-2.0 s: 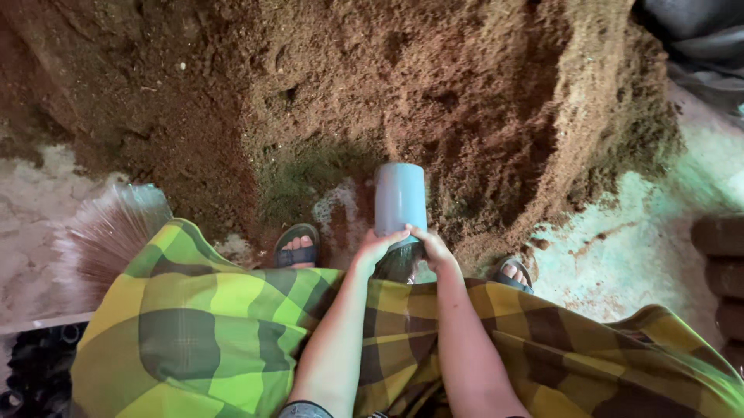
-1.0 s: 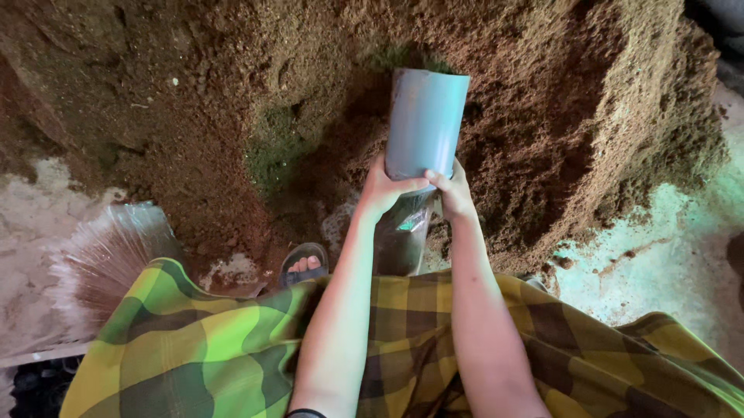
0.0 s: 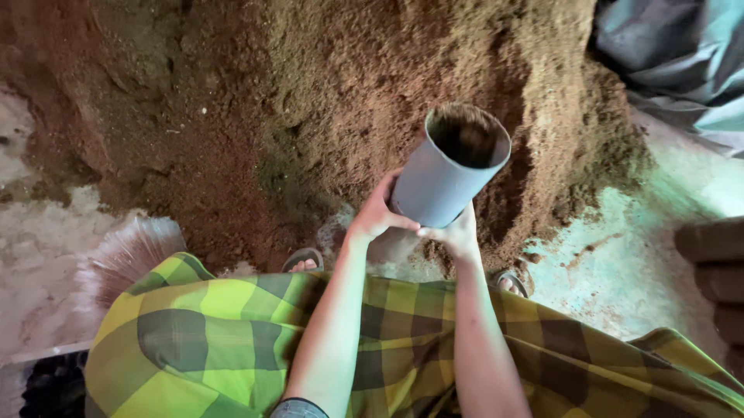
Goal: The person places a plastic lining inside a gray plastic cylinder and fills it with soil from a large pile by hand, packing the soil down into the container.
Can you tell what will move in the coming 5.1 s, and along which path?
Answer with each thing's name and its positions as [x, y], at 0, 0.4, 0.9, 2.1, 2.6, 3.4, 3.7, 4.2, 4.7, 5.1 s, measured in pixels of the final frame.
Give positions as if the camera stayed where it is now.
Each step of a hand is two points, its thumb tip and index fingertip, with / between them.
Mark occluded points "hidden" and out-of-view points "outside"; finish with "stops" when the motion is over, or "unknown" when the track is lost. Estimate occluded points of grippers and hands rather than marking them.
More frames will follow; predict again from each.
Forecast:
gray plastic cylinder: [449, 168] [472, 188] [451, 221] [450, 203] [464, 194] [478, 188] [484, 188] [488, 182] [438, 226] [428, 214]
clear plastic liner bag: [395, 244] [413, 259] [431, 290] [436, 264] [439, 260] [426, 259] [428, 262] [433, 269] [427, 291] [423, 276]
left hand: [417, 232]/[408, 172] [437, 257]/[433, 185] [452, 255]/[423, 237] [449, 226]/[426, 228] [456, 225]/[437, 216] [448, 250]/[439, 182] [447, 261]/[444, 181] [465, 248]/[444, 184] [446, 256]/[410, 239] [432, 240]/[409, 238]
right hand: [413, 237]/[452, 179] [429, 255]/[476, 190] [443, 254]/[450, 250] [441, 226]/[447, 230] [442, 224]/[457, 218] [443, 250]/[483, 200] [444, 249]/[487, 201] [459, 245]/[488, 200] [437, 248]/[432, 250] [423, 235]/[427, 235]

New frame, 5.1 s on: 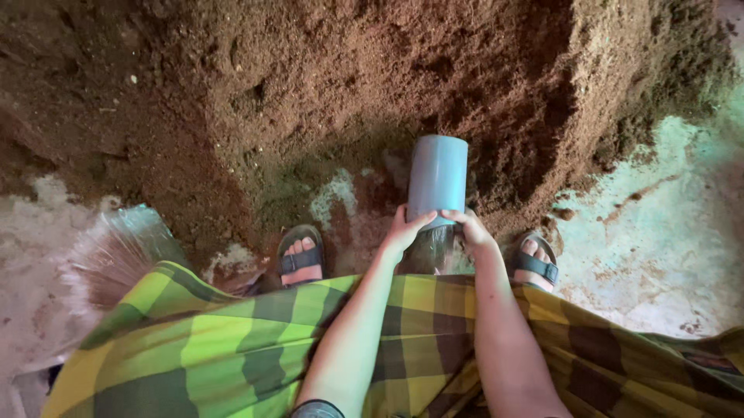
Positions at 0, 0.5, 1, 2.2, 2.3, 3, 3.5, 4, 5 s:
gray plastic cylinder: [437, 179] [436, 149] [453, 119] [459, 165] [448, 159] [466, 180] [477, 179] [458, 165] [416, 66]
clear plastic liner bag: [432, 252] [424, 227] [426, 218] [427, 263] [427, 262] [430, 271] [431, 270] [430, 276] [396, 198]
left hand: [441, 213]/[416, 206] [435, 182]/[413, 178] [449, 166]/[424, 140] [442, 246]/[420, 147] [432, 242]/[415, 152] [448, 273]/[427, 175] [455, 263]/[439, 174] [457, 252]/[428, 179] [422, 141]/[394, 100]
right hand: [431, 209]/[437, 201] [430, 179]/[437, 169] [439, 166]/[453, 138] [421, 245]/[471, 162] [417, 248]/[465, 162] [425, 260]/[464, 188] [440, 257]/[489, 187] [432, 243]/[468, 179] [394, 128]/[420, 97]

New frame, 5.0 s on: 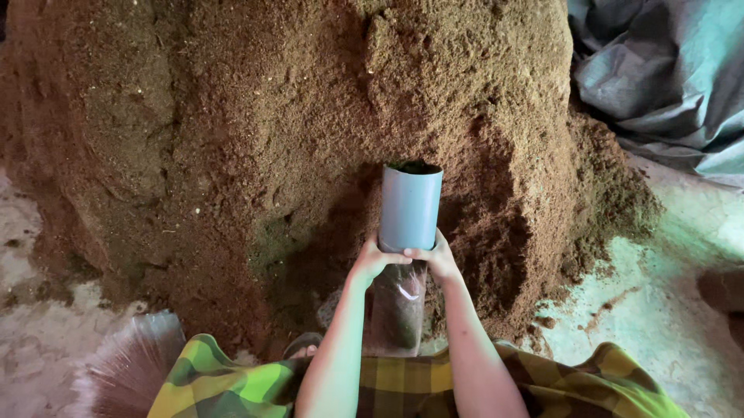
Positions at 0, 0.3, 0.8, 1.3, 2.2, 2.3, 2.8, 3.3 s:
gray plastic cylinder: [409, 208] [409, 197] [428, 225] [444, 264] [415, 263] [416, 251] [420, 226] [437, 240]
clear plastic liner bag: [396, 308] [397, 298] [402, 323] [409, 339] [413, 339] [412, 328] [411, 315] [410, 327]
left hand: [416, 261]/[394, 229] [416, 251]/[394, 219] [426, 293]/[406, 240] [426, 332]/[412, 261] [428, 307]/[401, 285] [425, 295]/[400, 276] [427, 276]/[402, 249] [431, 316]/[413, 246]
right hand: [395, 252]/[414, 229] [394, 242]/[414, 220] [405, 287]/[432, 243] [416, 333]/[452, 266] [410, 297]/[420, 290] [409, 283]/[419, 276] [412, 268]/[425, 252] [420, 307]/[447, 243]

